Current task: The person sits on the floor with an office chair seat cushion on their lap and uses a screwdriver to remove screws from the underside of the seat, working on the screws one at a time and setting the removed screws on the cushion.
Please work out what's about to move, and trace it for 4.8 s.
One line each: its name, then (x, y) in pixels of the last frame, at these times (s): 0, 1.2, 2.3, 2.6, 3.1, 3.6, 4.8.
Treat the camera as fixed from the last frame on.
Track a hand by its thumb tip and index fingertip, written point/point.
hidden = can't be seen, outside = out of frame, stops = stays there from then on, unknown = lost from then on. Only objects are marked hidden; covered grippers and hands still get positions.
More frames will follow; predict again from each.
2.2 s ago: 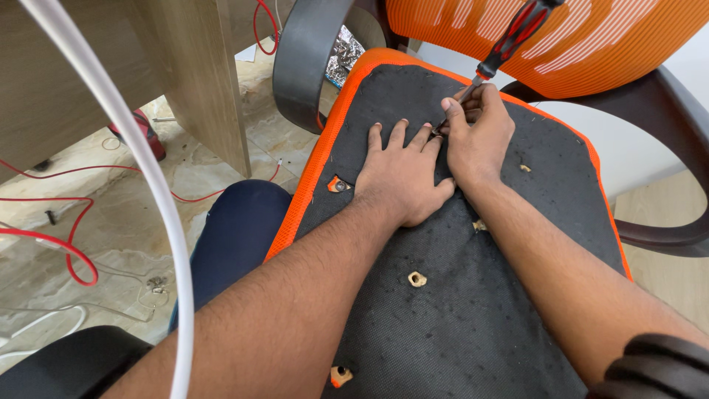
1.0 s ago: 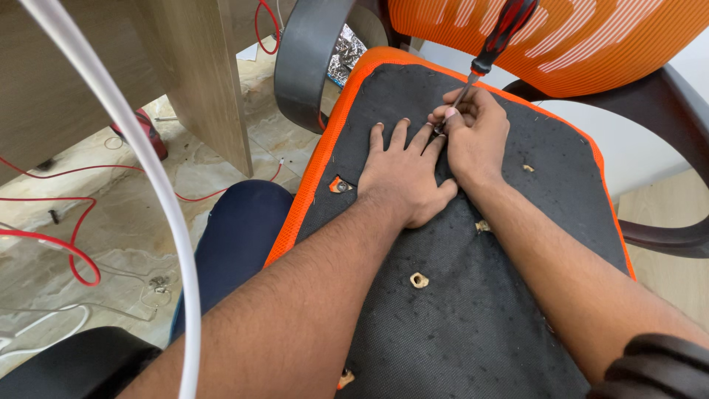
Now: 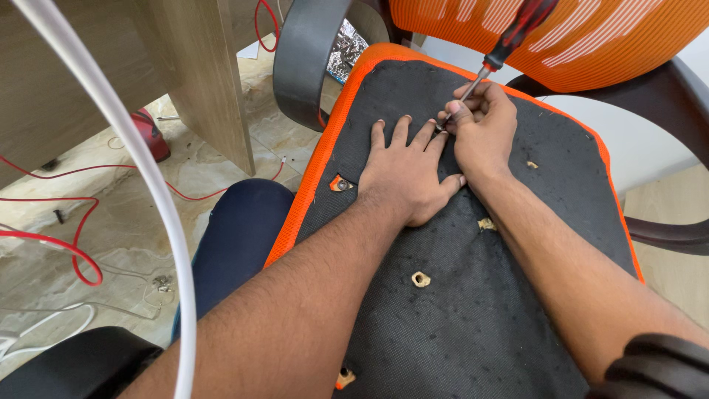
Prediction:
red and black screwdriver: (496, 58) (501, 55) (497, 50) (490, 50) (483, 49) (499, 55) (504, 69)
right hand: (454, 102)/(459, 95) (464, 90)/(466, 73) (461, 87)/(461, 79) (454, 90)/(457, 83) (455, 87)/(456, 85) (463, 86)/(467, 83) (465, 99)/(457, 91)

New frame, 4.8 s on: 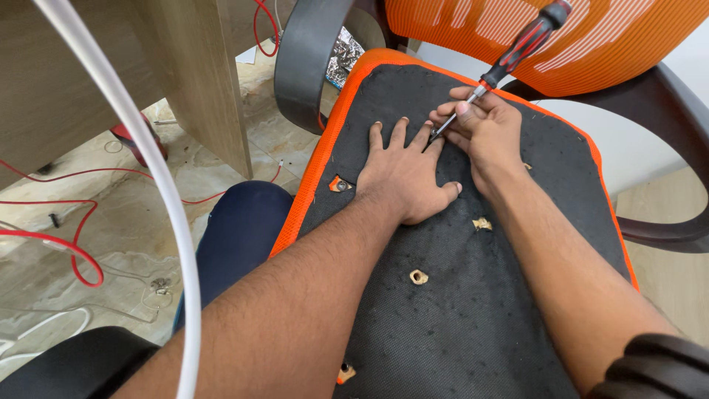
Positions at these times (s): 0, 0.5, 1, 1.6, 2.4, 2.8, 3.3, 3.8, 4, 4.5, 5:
red and black screwdriver: (497, 73) (538, 110) (633, 176) (662, 181) (670, 197) (673, 189) (662, 181) (656, 189) (649, 217) (702, 263) (696, 268)
small metal screw: hidden (440, 136) (438, 136) (473, 179) hidden hidden hidden (461, 198) (487, 245) (444, 240) (440, 241)
left hand: (456, 189)/(437, 135) (442, 173)/(431, 152) (446, 180)/(433, 143) (482, 231)/(466, 175) (438, 153)/(431, 153) unknown
right hand: (460, 102)/(453, 94) (503, 118)/(494, 119) (578, 191)/(573, 188) (604, 188)/(595, 187) (615, 192)/(606, 189) (614, 186)/(609, 182) (601, 184)/(595, 183) (591, 205)/(599, 196) (580, 232)/(588, 223) (623, 272)/(630, 261) (626, 270)/(623, 261)

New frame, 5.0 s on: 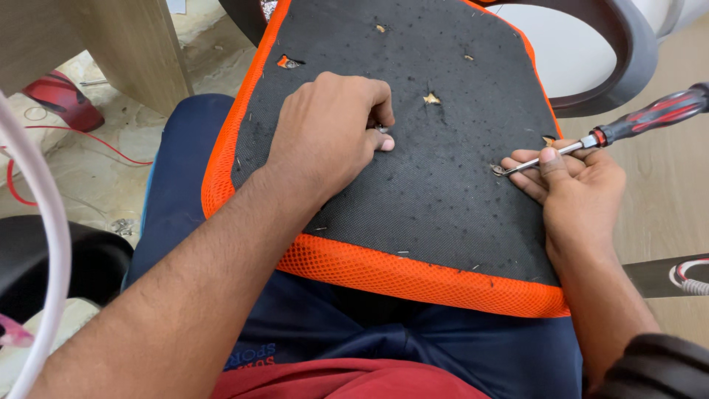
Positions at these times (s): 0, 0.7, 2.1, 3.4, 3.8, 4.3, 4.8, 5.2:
red and black screwdriver: (607, 133) (486, 43) (440, 49) (429, 46) (431, 44) (434, 55) stops
small metal screw: (381, 130) hidden (372, 142) (363, 147) stops
left hand: (388, 140)/(381, 126) (382, 143)/(379, 126) (368, 151)/(348, 49) (355, 159)/(351, 73) (214, 53)/(305, 88) (29, 61)/(205, 126) outside/(108, 185) (32, 191)/(114, 185)
right hand: (552, 148)/(551, 143) (434, 84)/(439, 74) (392, 108)/(399, 90) (386, 107)/(388, 81) (393, 103)/(391, 85) (383, 108)/(397, 97) stops

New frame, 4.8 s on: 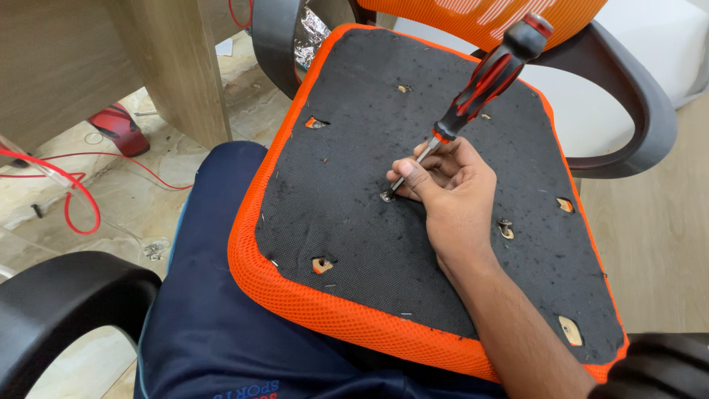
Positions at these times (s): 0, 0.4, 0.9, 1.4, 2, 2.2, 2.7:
red and black screwdriver: (455, 117) (455, 117) (450, 110) (463, 119) (443, 108) (449, 111) (431, 100)
left hand: (59, 225)/(155, 226) (93, 230)/(158, 223) (203, 249)/(225, 233) (384, 204)/(377, 126) (394, 203)/(381, 130) stops

